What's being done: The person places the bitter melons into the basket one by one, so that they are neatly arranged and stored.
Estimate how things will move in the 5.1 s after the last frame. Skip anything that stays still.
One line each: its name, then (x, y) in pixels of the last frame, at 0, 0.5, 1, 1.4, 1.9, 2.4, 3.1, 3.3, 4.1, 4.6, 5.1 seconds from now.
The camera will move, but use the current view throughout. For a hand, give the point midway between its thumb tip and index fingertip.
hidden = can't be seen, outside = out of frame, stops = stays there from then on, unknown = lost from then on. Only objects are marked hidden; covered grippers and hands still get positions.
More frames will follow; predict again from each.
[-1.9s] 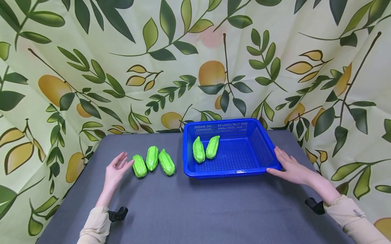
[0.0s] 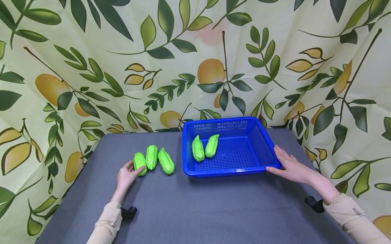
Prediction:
green bitter melon: (140, 163) (141, 163) (137, 162) (134, 156) (133, 146) (134, 142) (154, 131) (159, 129) (174, 121) (184, 116) (195, 113)
left hand: (138, 164) (139, 164) (135, 164) (131, 158) (130, 147) (132, 142) (154, 131) (158, 129) (174, 121) (185, 116) (196, 113)

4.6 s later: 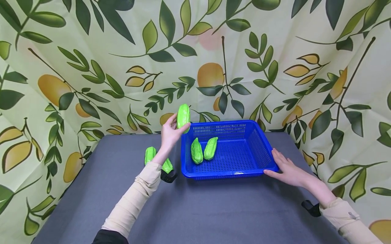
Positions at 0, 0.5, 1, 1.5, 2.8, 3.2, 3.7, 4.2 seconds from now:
green bitter melon: (183, 118) (194, 115) (201, 114) (211, 113) (228, 128) (229, 131) (227, 136) (226, 140)
left hand: (184, 118) (195, 115) (203, 113) (213, 113) (231, 127) (233, 131) (231, 138) (231, 141)

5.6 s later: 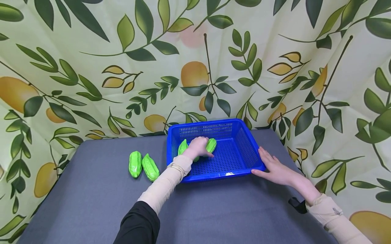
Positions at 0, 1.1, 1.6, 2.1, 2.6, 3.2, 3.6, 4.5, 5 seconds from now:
left hand: (213, 150) (215, 131) (212, 124) (192, 121) (177, 126) (154, 129) (142, 137) (121, 148) (121, 156)

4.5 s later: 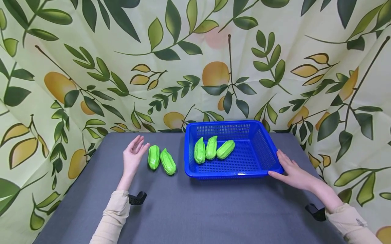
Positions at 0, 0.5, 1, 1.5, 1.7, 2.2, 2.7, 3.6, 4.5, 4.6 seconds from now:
green bitter melon: (154, 157) (154, 157) (154, 157) (154, 157) (154, 157) (154, 156) (155, 155) (150, 148) (154, 135) (155, 135)
left hand: (144, 141) (143, 149) (146, 157) (148, 161) (149, 161) (152, 160) (154, 161) (149, 154) (154, 140) (155, 140)

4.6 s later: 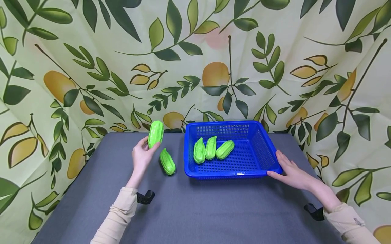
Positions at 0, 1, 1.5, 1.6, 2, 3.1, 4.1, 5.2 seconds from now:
green bitter melon: (156, 134) (161, 137) (169, 130) (173, 127) (177, 124) (193, 112) (209, 105) (229, 105)
left hand: (154, 140) (161, 142) (168, 136) (173, 133) (177, 130) (193, 117) (210, 109) (230, 109)

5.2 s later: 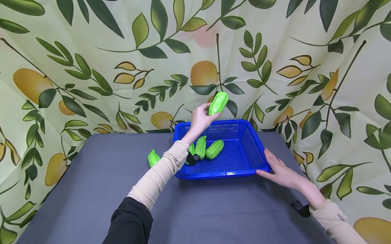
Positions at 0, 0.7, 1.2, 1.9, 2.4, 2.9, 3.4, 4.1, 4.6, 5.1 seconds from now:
green bitter melon: (218, 104) (226, 108) (230, 112) (231, 121) (229, 126) (233, 137) (232, 140) (230, 141) (229, 142) (229, 147)
left hand: (219, 108) (226, 112) (231, 116) (233, 125) (231, 130) (233, 141) (232, 144) (229, 146) (228, 149) (228, 141)

